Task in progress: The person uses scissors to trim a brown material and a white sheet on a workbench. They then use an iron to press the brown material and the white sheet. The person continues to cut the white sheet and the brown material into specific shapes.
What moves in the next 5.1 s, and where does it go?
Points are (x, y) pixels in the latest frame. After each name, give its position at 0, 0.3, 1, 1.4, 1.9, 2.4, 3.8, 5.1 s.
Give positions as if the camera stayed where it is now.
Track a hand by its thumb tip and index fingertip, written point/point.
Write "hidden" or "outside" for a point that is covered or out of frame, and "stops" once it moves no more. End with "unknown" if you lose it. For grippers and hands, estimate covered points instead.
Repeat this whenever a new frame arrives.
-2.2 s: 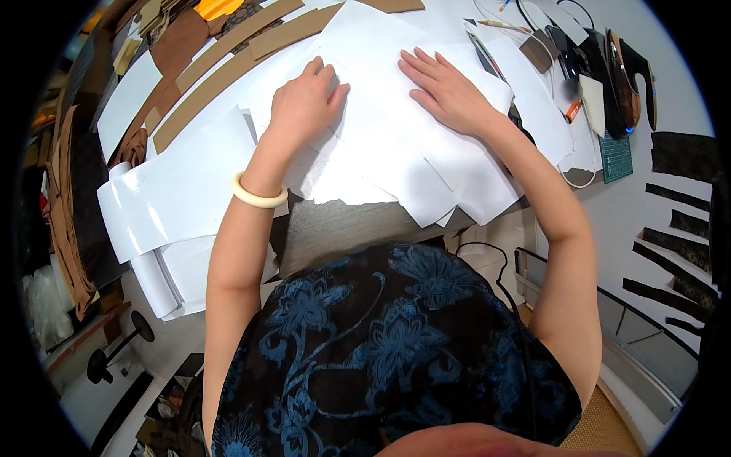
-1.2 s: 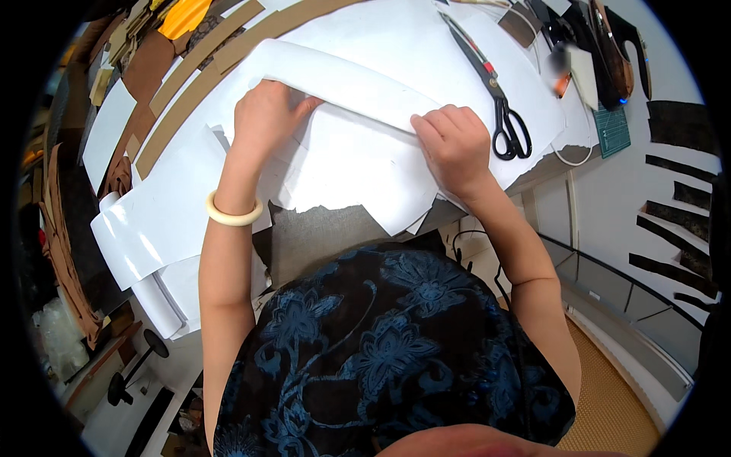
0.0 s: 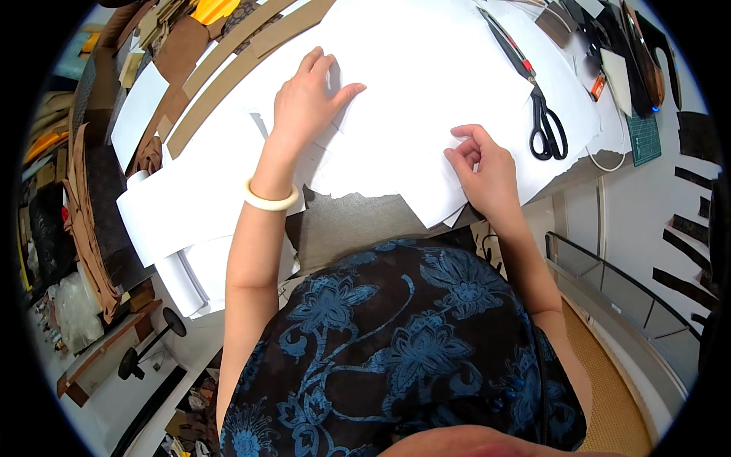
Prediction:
brown material strip with white backing: (388, 120) (382, 117) (381, 116) (390, 121) (389, 122) (395, 124) (416, 132) (416, 139)
left hand: (361, 89)/(327, 60) (358, 87)/(318, 62) (351, 77)/(337, 55) (352, 78)/(336, 59) (351, 80)/(334, 61) (367, 82)/(333, 59) (387, 106)/(337, 65) (388, 104)/(334, 62)
right hand: (451, 152)/(457, 137) (453, 147)/(459, 127) (450, 144)/(456, 130) (455, 155)/(464, 137) (455, 158)/(471, 143) (458, 153)/(473, 141) (478, 180)/(501, 156) (475, 179)/(473, 169)

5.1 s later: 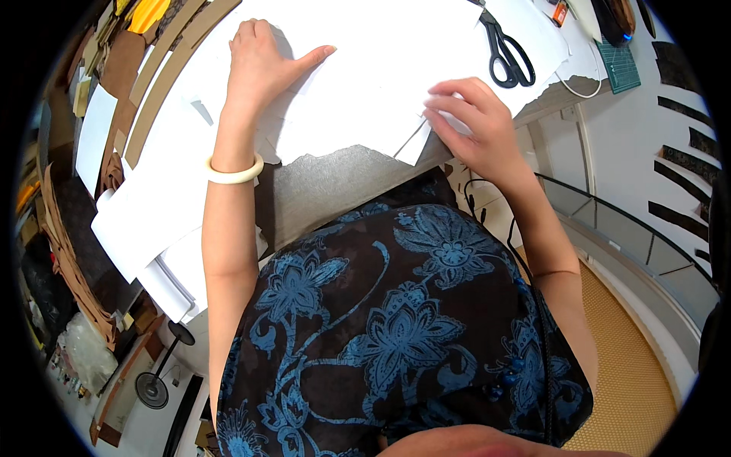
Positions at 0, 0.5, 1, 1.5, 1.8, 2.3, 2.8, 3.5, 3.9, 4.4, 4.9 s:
brown material strip with white backing: (348, 78) (347, 78) (320, 80) (334, 81) (326, 79) (328, 83) (323, 88) (299, 92) stops
black and copper cordless iron: (626, 16) (626, 16) (626, 16) hidden hidden hidden (393, 97) (343, 92) (276, 71) (234, 47) (238, 45)
left hand: (330, 58)/(268, 30) (326, 59)/(264, 29) (329, 61)/(266, 24) (327, 60)/(263, 28) (328, 53)/(261, 26) (327, 53)/(255, 27) (331, 49)/(260, 24) (291, 32)/(267, 21) (261, 40)/(265, 25) (242, 54)/(247, 38) (245, 58)/(250, 56)
right hand: (432, 115)/(428, 105) (422, 121)/(412, 97) (396, 123)/(383, 92) unknown

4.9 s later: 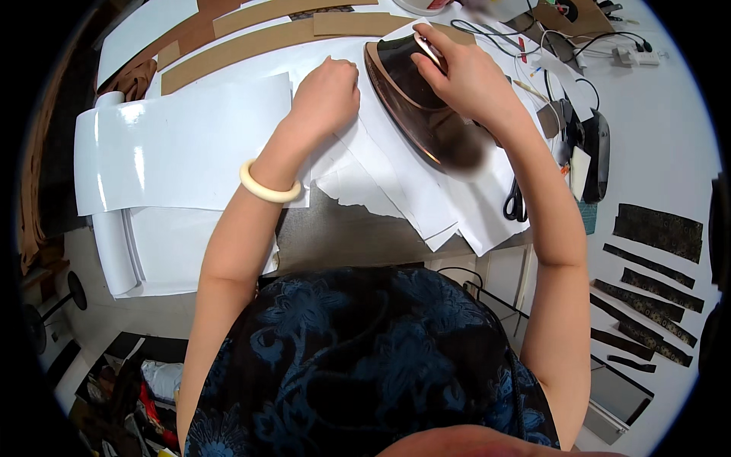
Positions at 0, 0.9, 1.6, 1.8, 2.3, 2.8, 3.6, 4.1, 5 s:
black and copper cordless iron: (423, 103) (423, 96) (441, 148) (443, 175) (450, 211) (428, 149) (427, 82) (424, 90) (499, 214)
left hand: (346, 86)/(346, 87) (344, 84)/(347, 86) (343, 69)/(352, 55) (360, 90)/(374, 77) (375, 114)/(388, 101) (316, 41)/(324, 31) (314, 30)/(322, 21) (325, 34)/(331, 27) (404, 144)/(426, 125)
right hand: (420, 62)/(422, 35) (424, 59)/(421, 28) (434, 118)/(422, 80) (440, 166)/(435, 129) (460, 224)/(461, 197) (438, 154)/(450, 126) (428, 55)/(450, 48) (419, 59)/(441, 49) (499, 234)/(519, 206)

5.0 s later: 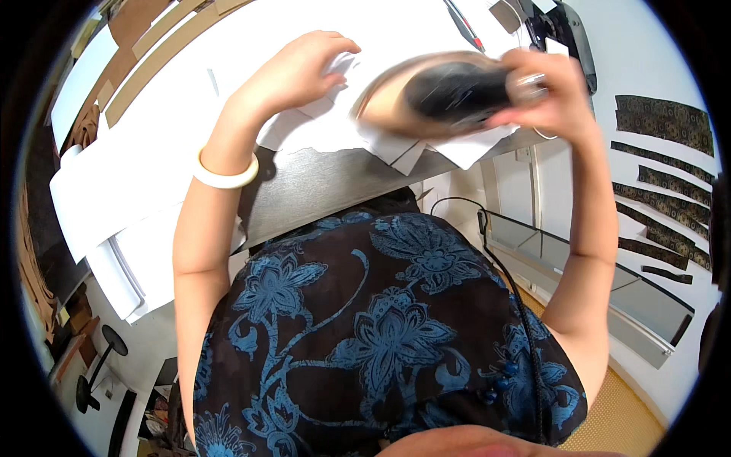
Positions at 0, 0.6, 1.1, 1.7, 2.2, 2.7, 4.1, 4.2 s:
brown material strip with white backing: (348, 80) (347, 72) (336, 54) (324, 28) outside outside (257, 15) (272, 71)
black and copper cordless iron: (445, 95) (623, 56) (596, 49) (601, 55) stops
large black scissors: (463, 27) (463, 27) (463, 27) (463, 27) (463, 27) (463, 27) (439, 31) (404, 56)
left hand: (343, 68)/(361, 42) (312, 96)/(341, 62) (301, 62)/(309, 55) (297, 66)/(292, 41) outside outside (268, 40)/outside (269, 91)/(217, 69)
right hand: (471, 130)/(486, 92) (637, 50)/(635, 63) (597, 28)/(608, 26) (429, 37)/outside unknown

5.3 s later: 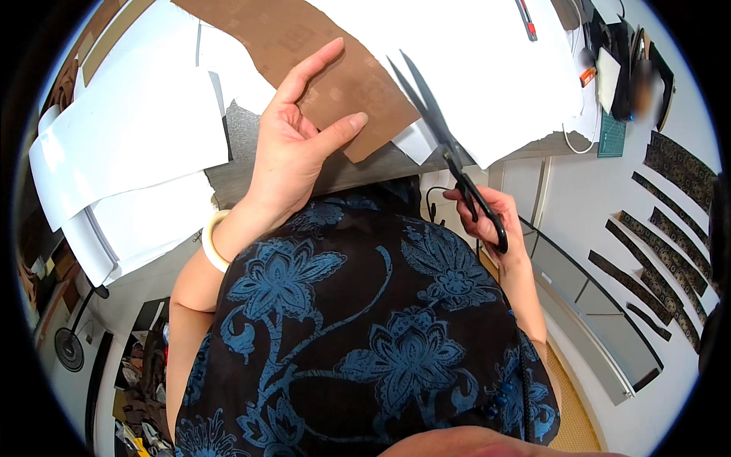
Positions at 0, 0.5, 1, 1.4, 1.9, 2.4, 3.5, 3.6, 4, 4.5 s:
brown material strip with white backing: (288, 40) (292, 36) (287, 37) (285, 36) (281, 35) (283, 35) (294, 38) (304, 43) (310, 43) (307, 36)
large black scissors: (450, 154) (439, 158) (436, 158) (434, 157) (433, 154) (435, 153) (432, 148) (432, 146) (433, 145) (427, 138)
left hand: (364, 118)/(341, 45) (366, 124)/(346, 47) (362, 123)/(343, 47) (357, 121)/(338, 46) (359, 119)/(339, 46) (359, 124)/(344, 50) (366, 138)/(349, 59) (369, 143)/(354, 60) (374, 147)/(361, 63) (358, 112)/(350, 51)
right hand: (480, 223)/(450, 194) (469, 228)/(442, 198) (460, 229)/(440, 197) (455, 229)/(438, 199) (453, 228)/(437, 200) (457, 223)/(440, 197) (449, 210)/(435, 187) (451, 207)/(435, 184) (446, 202)/(431, 182) (442, 200)/(430, 181)

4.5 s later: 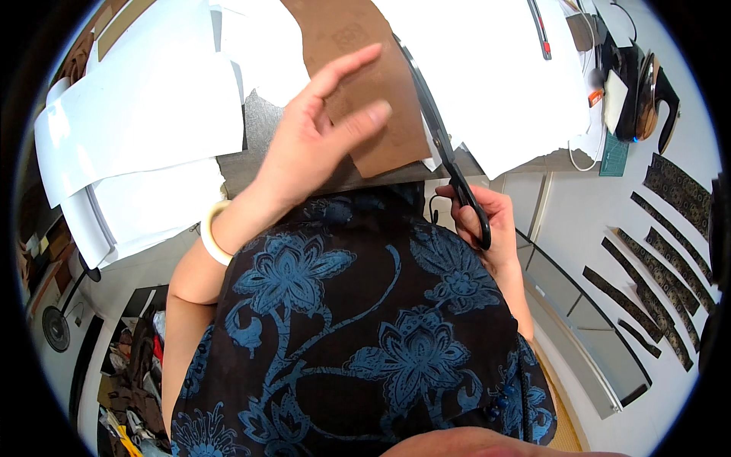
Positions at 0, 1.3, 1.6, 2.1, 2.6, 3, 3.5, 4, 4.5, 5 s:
brown material strip with white backing: (340, 34) (346, 35) (346, 37) (352, 45) (353, 46) (356, 35) (361, 49) stops
large black scissors: (443, 146) (436, 142) (447, 169) (428, 98) (433, 108) (441, 140) stops
left hand: (384, 115)/(380, 54) (375, 100)/(376, 45) (379, 103)/(380, 54) (387, 108)/(385, 53) (384, 110)/(385, 54) (362, 54)/(360, 25) (387, 74)/(373, 21) (387, 77)/(372, 21) (385, 77)/(368, 18) (380, 77)/(370, 20)
right hand: (453, 207)/(441, 187) (455, 204)/(437, 184) (458, 202)/(437, 182) (454, 203)/(434, 177) (449, 200)/(436, 175) (450, 201)/(437, 181) (454, 201)/(434, 176) stops

